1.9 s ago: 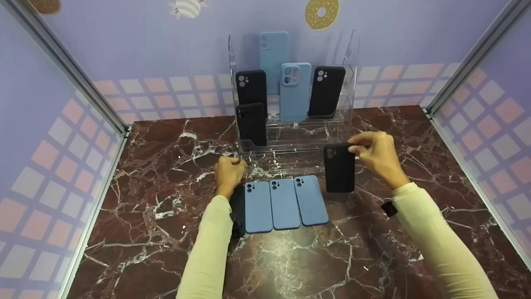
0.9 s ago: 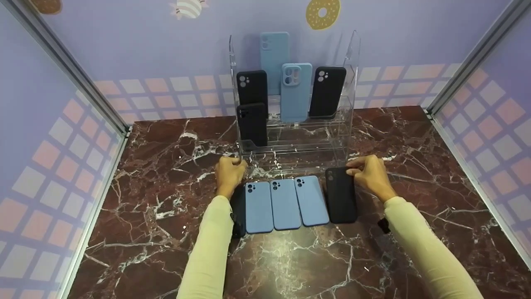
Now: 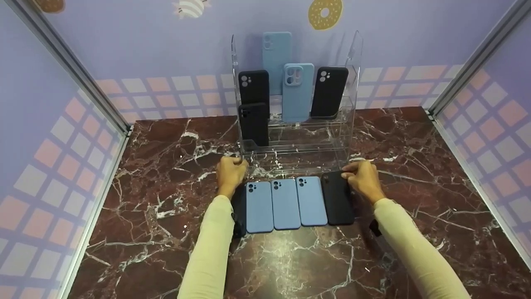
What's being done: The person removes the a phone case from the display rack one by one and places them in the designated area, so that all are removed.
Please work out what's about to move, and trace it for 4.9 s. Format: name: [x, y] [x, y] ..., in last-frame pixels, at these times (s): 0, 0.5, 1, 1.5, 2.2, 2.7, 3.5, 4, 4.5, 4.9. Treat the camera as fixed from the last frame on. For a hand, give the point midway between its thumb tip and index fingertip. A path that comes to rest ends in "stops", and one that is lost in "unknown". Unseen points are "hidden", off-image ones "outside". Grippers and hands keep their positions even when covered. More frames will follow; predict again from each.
black phone case: [337, 198] [335, 200] [331, 199] [323, 200] stops
blue phone case: [311, 201] [309, 202] [305, 202] [297, 202] stops
blue phone case: [285, 203] [283, 204] [279, 204] [271, 204] stops
blue phone case: [260, 207] [256, 206] [252, 206] [246, 207] stops
black phone case: [239, 207] [237, 206] [235, 206] [212, 197] [208, 202] stops
right hand: [340, 169] [338, 170] [334, 170] [326, 170] [322, 172] [316, 165] [273, 119] [257, 110] stops

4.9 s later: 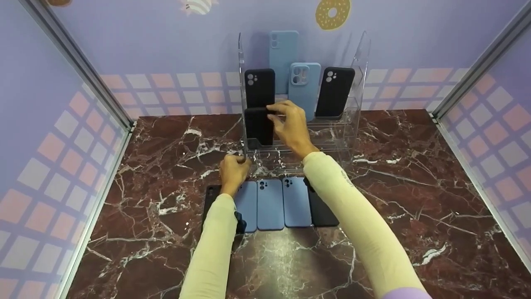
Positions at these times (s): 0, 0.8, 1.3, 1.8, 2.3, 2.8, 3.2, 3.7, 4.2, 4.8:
black phone case: [259, 128] [271, 116] [307, 121] [345, 150] [357, 172] [360, 191] [357, 198] [352, 200] stops
right hand: [265, 108] [286, 98] [325, 101] [361, 126] [370, 147] [370, 163] [364, 169] [356, 172] stops

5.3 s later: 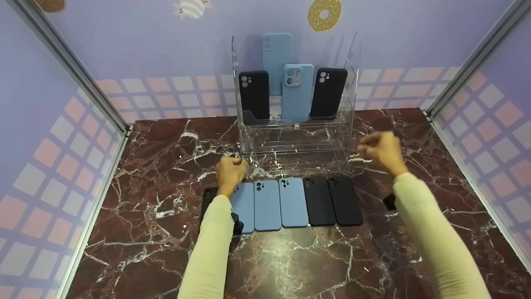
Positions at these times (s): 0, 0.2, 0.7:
right hand: [356, 142] [357, 121] [346, 81]

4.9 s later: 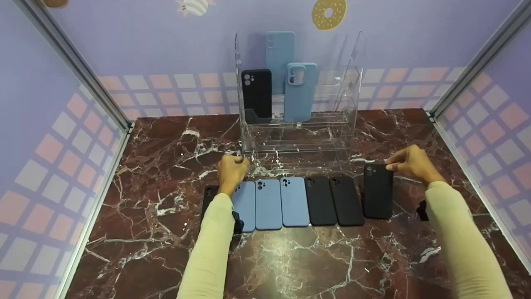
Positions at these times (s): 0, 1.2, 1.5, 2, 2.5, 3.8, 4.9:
black phone case: [320, 201] [318, 200] [312, 200] [305, 199] stops
black phone case: [346, 200] [343, 200] [338, 200] [329, 199] stops
black phone case: [378, 191] [371, 200] [364, 199] [356, 198] stops
blue phone case: [294, 202] [292, 201] [287, 201] [278, 201] stops
blue phone case: [268, 204] [266, 205] [261, 204] [252, 204] stops
black phone case: [208, 201] [207, 203] [203, 207] [197, 211] stops
right hand: [383, 162] [369, 172] [363, 171] [356, 170] [357, 168] [321, 87] [308, 69]

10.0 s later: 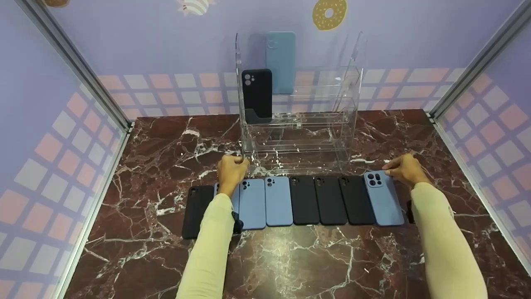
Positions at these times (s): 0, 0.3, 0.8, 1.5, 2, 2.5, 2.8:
right hand: [382, 168] [382, 168] [381, 164] [377, 132] [337, 116] [284, 101] [271, 89]

